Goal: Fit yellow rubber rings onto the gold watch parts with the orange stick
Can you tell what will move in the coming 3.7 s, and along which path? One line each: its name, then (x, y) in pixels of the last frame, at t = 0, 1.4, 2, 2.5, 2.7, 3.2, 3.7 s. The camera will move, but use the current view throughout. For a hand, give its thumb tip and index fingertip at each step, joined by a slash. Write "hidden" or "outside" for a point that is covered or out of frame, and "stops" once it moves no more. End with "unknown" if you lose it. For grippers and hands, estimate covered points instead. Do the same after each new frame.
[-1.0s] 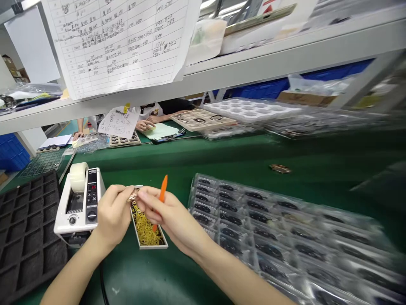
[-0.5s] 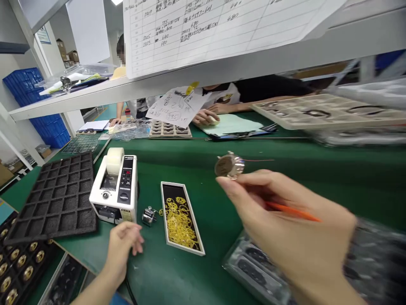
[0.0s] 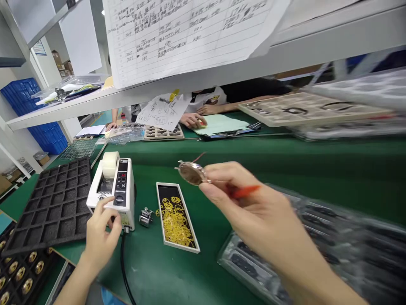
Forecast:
orange stick: (241, 192) (193, 187) (197, 185) (184, 191) (185, 193) (210, 173) (179, 174)
rose-gold watch case: (192, 173) (171, 192) (169, 190) (161, 196) (160, 204) hidden hidden
left hand: (119, 217)/(119, 223) (163, 193)/(158, 203) (150, 185)/(146, 192) (173, 205)/(182, 192) (180, 224)/(185, 201) (81, 205)/(88, 201) (68, 237)/(70, 228)
right hand: (198, 183)/(200, 191) (178, 189)/(186, 201) (177, 188)/(184, 200) (170, 194)/(171, 198) (174, 204)/(164, 200) (183, 168)/(188, 165) (173, 174)/(174, 171)

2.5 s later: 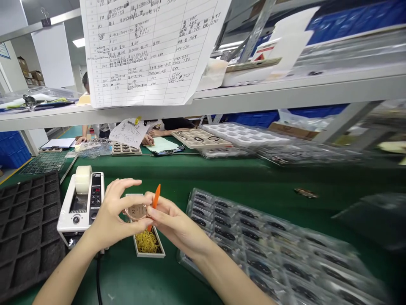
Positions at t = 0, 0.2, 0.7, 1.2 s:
orange stick: (155, 202) (157, 204) (164, 184) (143, 186)
rose-gold watch case: (136, 209) (137, 217) hidden hidden
empty black compartment tray: (29, 230) (29, 230) (29, 230) (10, 233)
left hand: (146, 216)/(153, 203) (154, 234)/(157, 211) (53, 233)/(63, 226) (24, 282)/(27, 268)
right hand: (146, 206)/(145, 209) (151, 215)/(140, 213) (145, 180)/(148, 178) (139, 186)/(140, 183)

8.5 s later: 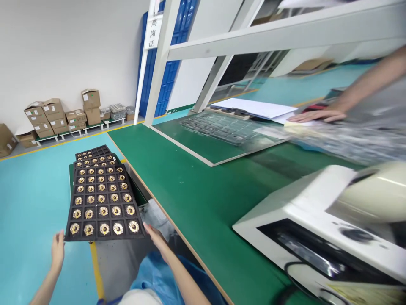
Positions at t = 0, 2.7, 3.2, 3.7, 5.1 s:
black tray of gold watch cases: (103, 202) (257, 156) stops
left hand: (66, 229)/(70, 233) (253, 154)/(232, 148) unknown

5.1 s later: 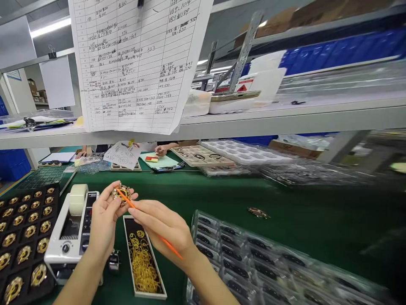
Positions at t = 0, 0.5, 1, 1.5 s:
orange stick: (150, 224) (217, 209) (150, 220) (158, 209)
gold watch case: (122, 195) (129, 208) (129, 207) (136, 209)
left hand: (124, 194)/(120, 182) (138, 207)/(134, 199) (134, 204)/(135, 197) (139, 213)/(141, 195)
right hand: (139, 217)/(124, 214) (206, 196)/(177, 200) (142, 206)/(135, 208) (142, 202)/(138, 207)

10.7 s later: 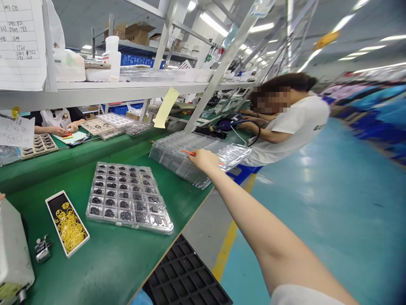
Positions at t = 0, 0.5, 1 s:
orange stick: (200, 158) (141, 185) (104, 211)
right hand: (187, 157)/(193, 156) (139, 186)/(135, 185) (100, 215)/(100, 217)

